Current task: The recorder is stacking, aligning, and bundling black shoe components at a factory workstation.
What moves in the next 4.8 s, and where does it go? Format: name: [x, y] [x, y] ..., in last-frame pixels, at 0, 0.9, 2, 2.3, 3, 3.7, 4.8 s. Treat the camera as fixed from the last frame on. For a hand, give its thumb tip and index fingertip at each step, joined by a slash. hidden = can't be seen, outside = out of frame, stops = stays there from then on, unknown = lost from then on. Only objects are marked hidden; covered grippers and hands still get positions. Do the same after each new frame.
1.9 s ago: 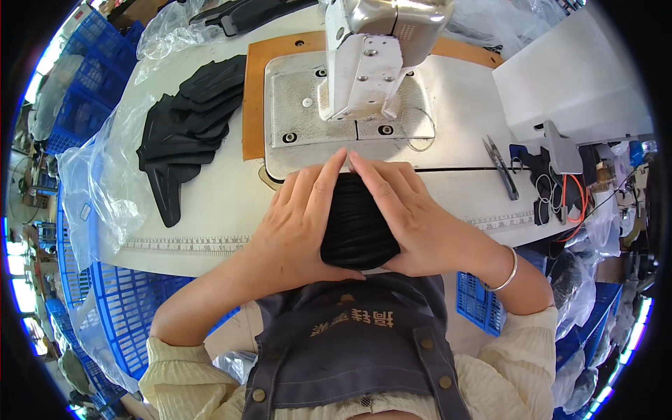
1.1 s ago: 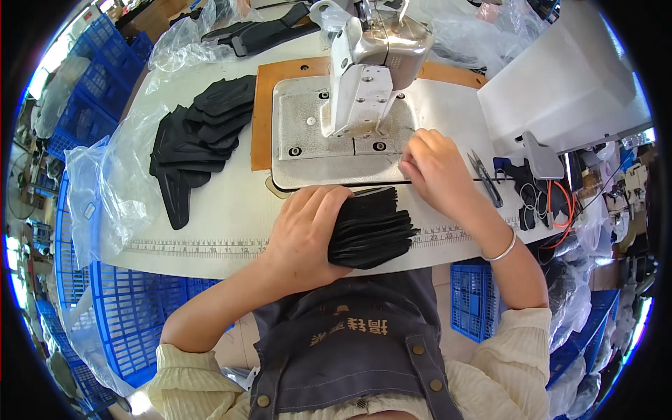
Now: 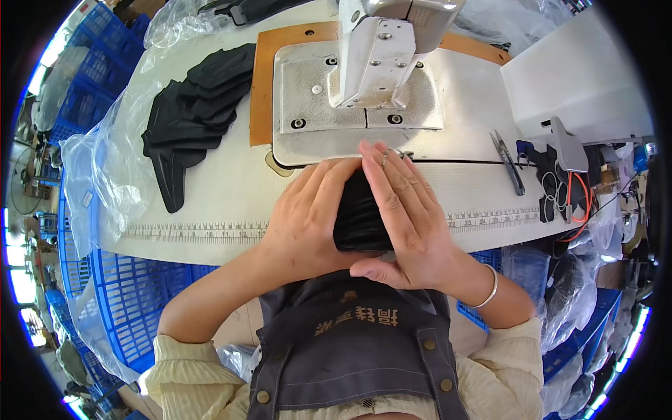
first stack of black shoe components: [359, 213] [363, 220] [372, 218] [374, 217] [372, 218] [368, 219] [354, 215]
thin pale rubber band: [388, 155] [391, 167] [436, 228] [428, 232] [426, 233] [418, 241] [410, 230]
left hand: [368, 249]/[363, 158] [366, 250]/[363, 171] [358, 251]/[362, 175] [367, 251]/[365, 162] [367, 250]/[370, 169] [363, 252]/[362, 164] [363, 272]/[330, 157]
right hand: [348, 260]/[368, 157] [346, 263]/[359, 160] [384, 276]/[393, 186] [377, 270]/[390, 164] [371, 262]/[372, 162] [363, 280]/[356, 155] [363, 249]/[341, 145]

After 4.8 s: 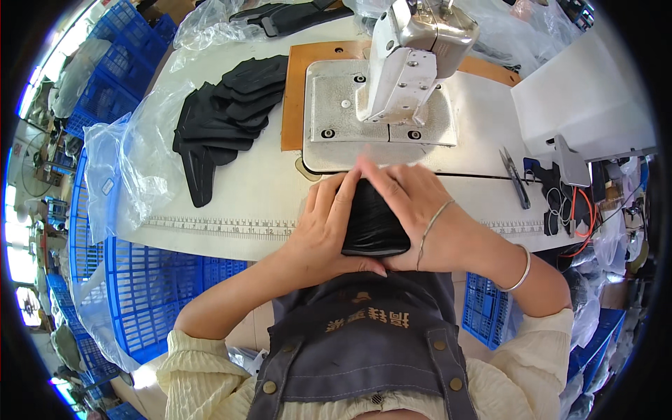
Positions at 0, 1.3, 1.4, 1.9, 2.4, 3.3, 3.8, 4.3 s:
first stack of black shoe components: [373, 219] [370, 212] [370, 210] [368, 227] [380, 234] [390, 236] [397, 242] [393, 230]
thin pale rubber band: [425, 231] [451, 224] [445, 217] [396, 208] [396, 186] [429, 195] [446, 201] [397, 194]
left hand: [377, 275]/[355, 165] [416, 269]/[424, 264] [410, 274]/[418, 269] [340, 281]/[343, 234] [364, 265]/[390, 169] [363, 267]/[405, 172] [373, 268]/[412, 188] [380, 269]/[433, 232]
right hand: [378, 252]/[366, 154] [373, 240]/[365, 191] [374, 242]/[364, 193] [377, 266]/[350, 220] [375, 263]/[367, 202] [384, 275]/[393, 191] [401, 286]/[407, 200] [393, 265]/[405, 171]

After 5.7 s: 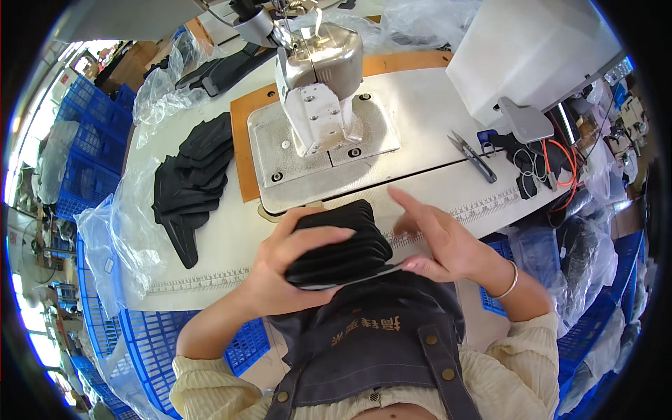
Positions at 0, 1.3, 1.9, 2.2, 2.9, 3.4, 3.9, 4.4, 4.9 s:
first stack of black shoe components: [336, 247] [336, 280] [324, 247] [320, 244] [303, 248] [324, 255] [307, 249] [305, 250] [129, 236]
thin pale rubber band: [376, 275] [365, 264] [342, 234] [348, 252] [346, 252] [355, 270] [349, 267] [291, 246] [137, 242]
clear plastic bag: [132, 231] [132, 231] [132, 231] [132, 231] [132, 231] [132, 231] [132, 231] [132, 231] [122, 247]
left hand: [331, 286]/[348, 236] [329, 297]/[368, 290] [324, 275]/[338, 226] [329, 274]/[324, 209] [305, 291]/[251, 181] [346, 293]/[314, 192] [268, 237]/[239, 195] [243, 235]/[206, 205] [122, 264]/[104, 228]
right hand: [398, 270]/[391, 198] [370, 302]/[333, 232] [349, 269]/[351, 199] [331, 292]/[310, 188] [340, 298]/[310, 194] [359, 300]/[307, 200] [349, 296]/[305, 204] [342, 272]/[290, 205] [118, 229]/[134, 219]

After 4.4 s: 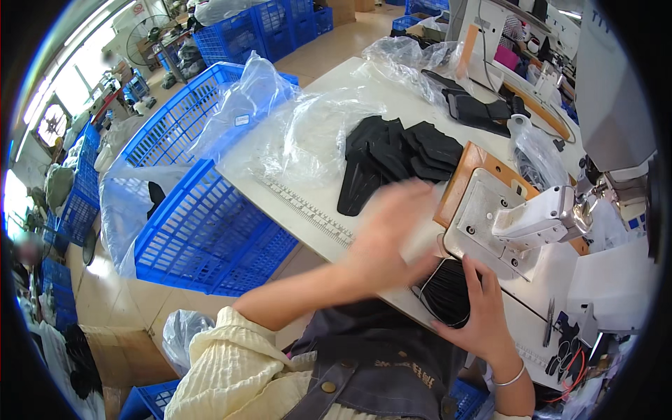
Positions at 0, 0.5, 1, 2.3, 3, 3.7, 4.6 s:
first stack of black shoe components: [445, 291] [379, 154] [282, 110] [300, 128] stops
thin pale rubber band: [430, 277] [364, 159] hidden hidden hidden hidden hidden
clear plastic bag: [299, 136] [300, 130] [259, 105] [286, 136] stops
second stack of black shoe components: [418, 153] [418, 153] [418, 153] [409, 173] [407, 169] [403, 170] [425, 181]
left hand: [432, 246]/[435, 202] [278, 140]/[301, 99] [310, 162]/[375, 119] [377, 186]/[360, 132] [396, 172]/[373, 132] [401, 180]/[372, 132] [425, 170]/[404, 118]
right hand: [436, 323]/[465, 255] [388, 140]/[363, 136] [292, 92]/[282, 109] [398, 160]/[398, 140] [410, 172]/[436, 160] [392, 154]/[421, 148] [412, 162]/[416, 155]

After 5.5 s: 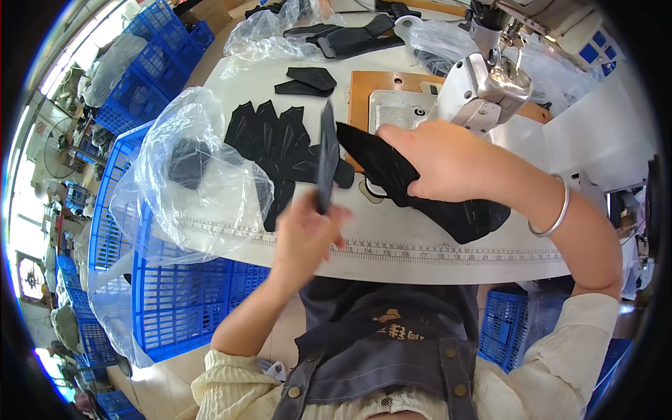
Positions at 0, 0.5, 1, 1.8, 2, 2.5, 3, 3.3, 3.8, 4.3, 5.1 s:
second stack of black shoe components: [425, 187] [423, 199] [427, 195] [427, 218] [422, 224] [436, 238] [438, 250] [439, 265] [446, 253] [448, 256] [416, 248]
single black shoe component: [328, 170] [328, 170] [328, 170] [328, 170] [328, 170] [328, 170] [328, 170] [328, 170] [328, 170] [328, 170] [415, 222]
left hand: [342, 216]/[327, 187] [368, 183]/[370, 125] [366, 200]/[369, 171] [394, 247]/[419, 199] [390, 251]/[396, 176] [414, 275]/[429, 184] [418, 278]/[430, 193] [415, 294]/[441, 209] [428, 287]/[453, 194] [444, 305]/[449, 190] [412, 230]/[413, 209]
right hand: [417, 184]/[396, 141] [403, 185]/[381, 159] [446, 235]/[486, 173] [443, 247]/[445, 187] [440, 266]/[460, 189] [442, 268]/[473, 189] [444, 296]/[462, 218] [444, 299]/[457, 223] [447, 283]/[457, 203] [442, 285]/[447, 229] [424, 283]/[422, 231]

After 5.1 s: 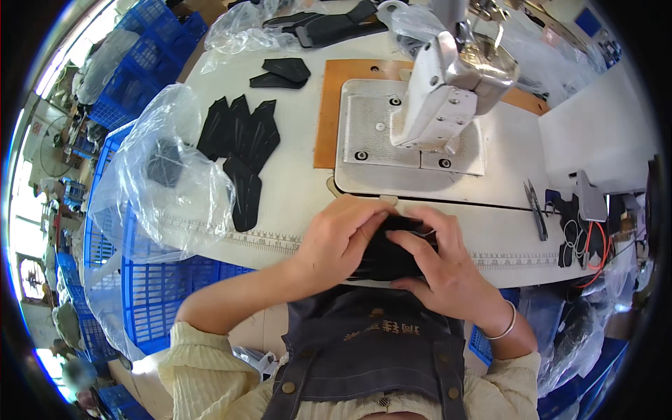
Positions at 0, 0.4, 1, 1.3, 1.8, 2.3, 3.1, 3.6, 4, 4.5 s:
second stack of black shoe components: [388, 250] [402, 254] [385, 245] [385, 245] [384, 242] [384, 244] [385, 243] [403, 224] [406, 223] [420, 226]
small bunch of black shoe components: [238, 130] [238, 130] [238, 130] [238, 130] [238, 130] [238, 130] [247, 137] [275, 139] [273, 142] [269, 149]
pair of black shoe components: [282, 73] [282, 73] [296, 75] [282, 88] [239, 185] [238, 192] [244, 150] [286, 147] [286, 149] [284, 159]
left hand: [385, 231]/[387, 208] [418, 275]/[402, 170] [276, 92]/[302, 66] [269, 94]/[303, 75] [242, 194]/[272, 188] [226, 199]/[254, 192] [227, 132]/[274, 142] [255, 165]/[300, 116] [260, 160]/[291, 123] [266, 168]/[289, 130]
right hand: [398, 286]/[394, 233] [402, 272]/[404, 215] [398, 275]/[401, 221] [400, 274]/[404, 220] [400, 271]/[402, 217] [399, 273]/[403, 218] [398, 275]/[403, 219] [412, 256]/[417, 197] [414, 253]/[415, 195] [429, 256]/[435, 198]

